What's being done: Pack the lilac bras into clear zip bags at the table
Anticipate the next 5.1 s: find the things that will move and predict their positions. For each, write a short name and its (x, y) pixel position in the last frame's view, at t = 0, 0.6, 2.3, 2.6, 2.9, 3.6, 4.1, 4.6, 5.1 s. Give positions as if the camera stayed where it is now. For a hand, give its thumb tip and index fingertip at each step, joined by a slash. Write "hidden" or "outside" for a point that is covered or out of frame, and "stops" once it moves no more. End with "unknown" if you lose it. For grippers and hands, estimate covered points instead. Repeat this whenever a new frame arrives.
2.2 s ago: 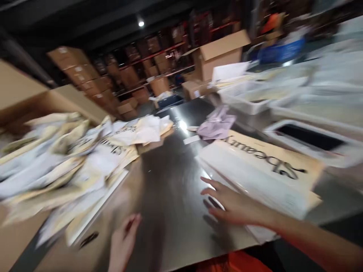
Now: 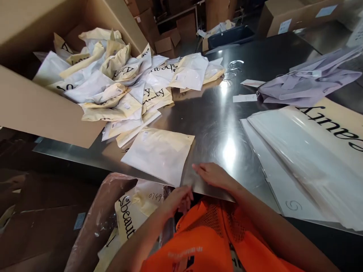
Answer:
clear and cream zip bag: (160, 155) (162, 158) (237, 168) (234, 165) (225, 160) (236, 164) (238, 167) (229, 165) (233, 165)
lilac bra: hidden hidden (241, 154) (237, 155) (233, 155) (233, 158) (231, 163) (213, 167) (220, 163)
left hand: (191, 185)/(189, 200) (183, 183)/(185, 193) (221, 148)/(216, 158) (217, 150)/(211, 161) (213, 134)/(209, 145) (225, 143)/(211, 151) (225, 149)/(212, 157) (216, 156)/(207, 163) (216, 152)/(208, 163)

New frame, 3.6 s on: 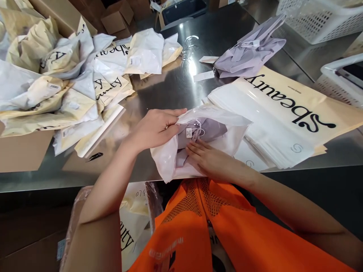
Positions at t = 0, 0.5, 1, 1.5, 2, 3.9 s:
lilac bra: (199, 136) (196, 142) (183, 149) (188, 144) (177, 145) hidden
left hand: (180, 124)/(169, 136) (181, 131)/(171, 141) (175, 139)/(167, 150) (174, 136)/(169, 149) (171, 136)/(162, 147) (177, 190)/(167, 174)
right hand: (197, 160)/(185, 150) (215, 150)/(201, 139) (201, 136)/(195, 135) (180, 159)/(176, 156) (178, 159)/(170, 148) (124, 264)/outside

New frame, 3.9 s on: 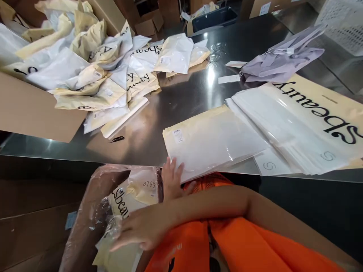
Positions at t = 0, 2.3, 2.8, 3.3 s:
clear and cream zip bag: (213, 142) (196, 115) (211, 111) (189, 140)
left hand: (191, 181)/(182, 165) (176, 153)/(186, 155) (200, 157)/(202, 159) (173, 162)/(184, 154)
right hand: (139, 232)/(117, 250) (188, 102)/(193, 101) unknown

